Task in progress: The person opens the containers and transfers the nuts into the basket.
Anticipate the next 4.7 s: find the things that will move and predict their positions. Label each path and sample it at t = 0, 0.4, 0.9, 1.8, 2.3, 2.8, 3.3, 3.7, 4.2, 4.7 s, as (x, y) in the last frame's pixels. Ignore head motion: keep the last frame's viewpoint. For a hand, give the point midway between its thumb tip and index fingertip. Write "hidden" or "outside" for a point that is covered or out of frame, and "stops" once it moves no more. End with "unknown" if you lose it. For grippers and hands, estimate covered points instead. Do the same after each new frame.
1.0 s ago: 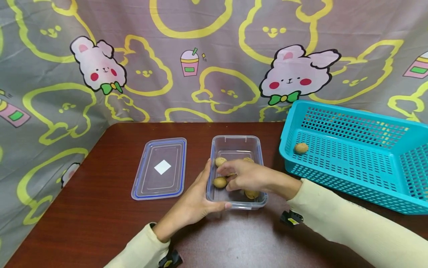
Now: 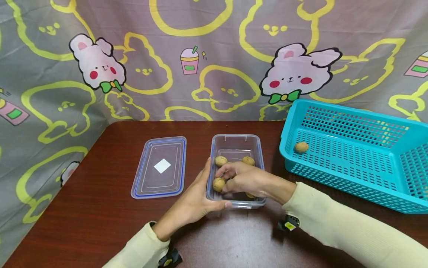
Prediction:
tan walnut: (219, 185) (219, 184) (224, 178) (274, 131) (313, 111) (311, 125) (309, 136) stops
right hand: (219, 185) (218, 183) (222, 176) (275, 126) (316, 107) (313, 119) (307, 132) (306, 136) (309, 135) (309, 122)

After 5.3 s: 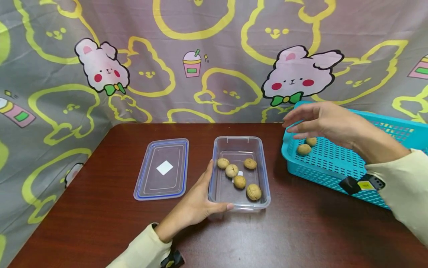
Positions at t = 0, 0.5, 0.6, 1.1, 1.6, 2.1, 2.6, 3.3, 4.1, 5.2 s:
pale walnut: (231, 171) (231, 171) (231, 171) (231, 171) (227, 173) (223, 176) (222, 179) (222, 180) (222, 181) (220, 172)
right hand: (286, 124) (245, 153) (240, 156) (233, 163) (228, 168) (225, 172) (224, 172) (223, 173) (221, 174) (218, 171)

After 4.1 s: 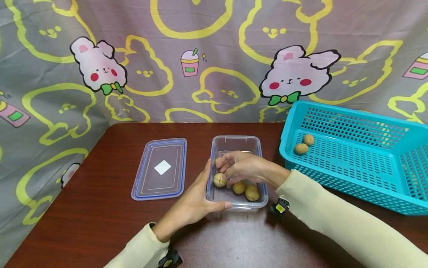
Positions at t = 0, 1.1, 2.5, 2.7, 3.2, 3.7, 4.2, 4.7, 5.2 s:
pale walnut: (220, 180) (218, 171) (287, 121) (305, 114) (319, 127) (320, 138) (322, 142) stops
right hand: (219, 173) (216, 171) (290, 117) (307, 111) (322, 125) (320, 135) (322, 139) (331, 131) (322, 113)

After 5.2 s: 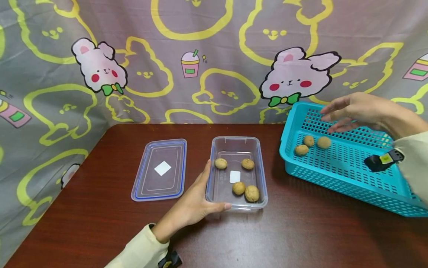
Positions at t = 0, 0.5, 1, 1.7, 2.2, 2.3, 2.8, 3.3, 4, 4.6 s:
golden-brown walnut: (239, 188) (239, 188) (239, 188) (239, 188) (233, 185) (231, 185) (221, 187) (219, 187) (218, 189) (218, 185)
right hand: (322, 115) (281, 134) (252, 162) (238, 176) (233, 179) (232, 179) (224, 182) (221, 181) (222, 183) (217, 184)

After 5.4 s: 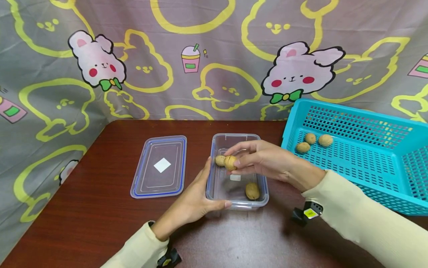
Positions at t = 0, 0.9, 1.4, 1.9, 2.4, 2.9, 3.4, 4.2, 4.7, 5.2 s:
golden-brown walnut: (231, 163) (304, 122) (325, 121) (325, 140) (319, 146) (317, 149) stops
right hand: (229, 160) (307, 117) (330, 117) (321, 137) (317, 143) (319, 144) (322, 136) (309, 129) (277, 146) (243, 171)

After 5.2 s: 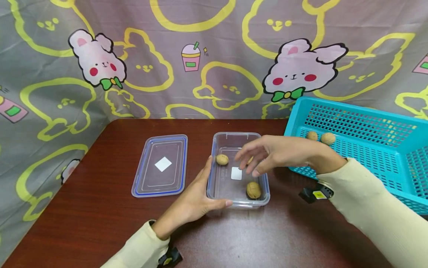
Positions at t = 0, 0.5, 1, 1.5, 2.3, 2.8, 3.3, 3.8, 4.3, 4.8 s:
large tan walnut: (253, 190) (253, 190) (253, 190) (252, 194) (240, 195) (229, 195) (225, 193) (224, 192) (227, 185) (244, 161)
right hand: (244, 170) (232, 179) (232, 185) (231, 189) (229, 188) (228, 193) (225, 195) (224, 195) (225, 185) (242, 160)

